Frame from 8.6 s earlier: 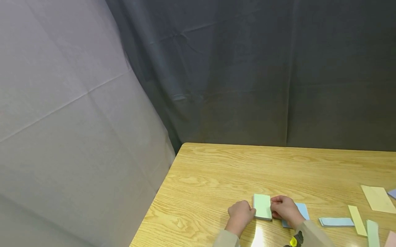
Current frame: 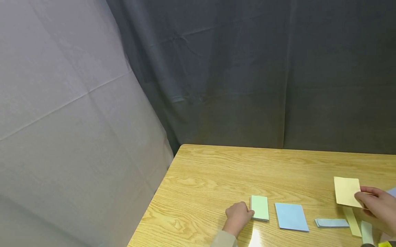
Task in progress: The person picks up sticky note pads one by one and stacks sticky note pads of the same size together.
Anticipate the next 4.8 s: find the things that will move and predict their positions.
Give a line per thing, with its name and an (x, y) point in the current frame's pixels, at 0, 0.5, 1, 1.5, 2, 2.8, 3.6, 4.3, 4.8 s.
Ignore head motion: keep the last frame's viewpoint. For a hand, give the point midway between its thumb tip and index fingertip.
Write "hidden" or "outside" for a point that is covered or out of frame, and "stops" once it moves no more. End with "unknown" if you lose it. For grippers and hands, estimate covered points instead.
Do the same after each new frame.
yellow rectangular sticky note pad: (348, 192) (341, 191) (336, 191) (328, 186) (322, 185) (311, 183) (297, 189) (284, 193) (275, 196)
right hand: (360, 188) (351, 188) (347, 186) (335, 182) (331, 181) (319, 180) (307, 186) (295, 191) (286, 194)

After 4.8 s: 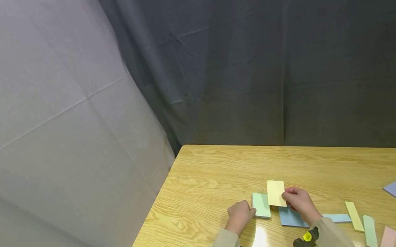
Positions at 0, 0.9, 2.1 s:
yellow rectangular sticky note pad: (277, 193) (266, 197) (262, 204)
right hand: (287, 191) (276, 195) (272, 202)

